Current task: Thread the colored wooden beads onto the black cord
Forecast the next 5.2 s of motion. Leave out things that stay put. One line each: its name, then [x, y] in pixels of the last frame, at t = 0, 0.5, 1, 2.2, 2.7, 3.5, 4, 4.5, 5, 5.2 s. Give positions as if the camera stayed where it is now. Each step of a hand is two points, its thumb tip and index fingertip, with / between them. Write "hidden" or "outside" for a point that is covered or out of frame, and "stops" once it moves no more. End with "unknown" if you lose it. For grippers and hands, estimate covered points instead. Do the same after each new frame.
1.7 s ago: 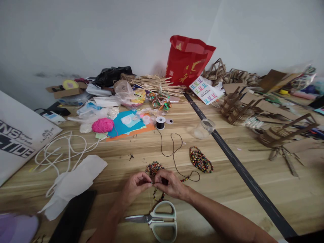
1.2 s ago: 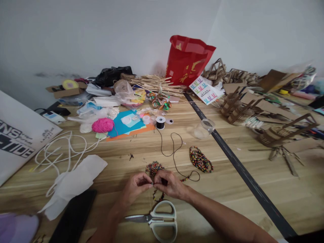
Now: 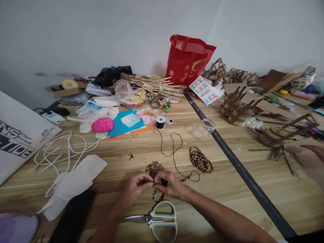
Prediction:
small wooden bead: hidden hidden hidden hidden hidden hidden [146, 175] [149, 180] stops
left hand: [152, 184]/[152, 183] [151, 182]/[149, 183] [152, 184]/[151, 186] [144, 171]/[150, 169] [144, 171]/[149, 168] [144, 171]/[147, 173] [145, 177]/[146, 177] [149, 183]/[149, 181] stops

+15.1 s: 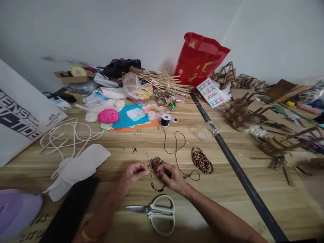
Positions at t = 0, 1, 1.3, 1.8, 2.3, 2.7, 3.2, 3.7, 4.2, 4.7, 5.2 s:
black cord strung with colored beads: [159, 190] [167, 184] [163, 185] [159, 187] stops
left hand: [150, 172]/[147, 174] [148, 167]/[145, 169] [149, 170]/[147, 172] [150, 172]/[148, 173] [152, 175]/[151, 177] [153, 174]/[151, 178] [146, 164]/[148, 165] [145, 166]/[152, 159] [146, 169]/[153, 162] [146, 170]/[152, 166] [147, 169]/[151, 171]
right hand: [159, 173]/[157, 173] [176, 153]/[175, 154] [162, 166]/[160, 166] [153, 176]/[152, 173] [153, 177]/[155, 177] [153, 176]/[155, 179] [158, 171]/[159, 174] stops

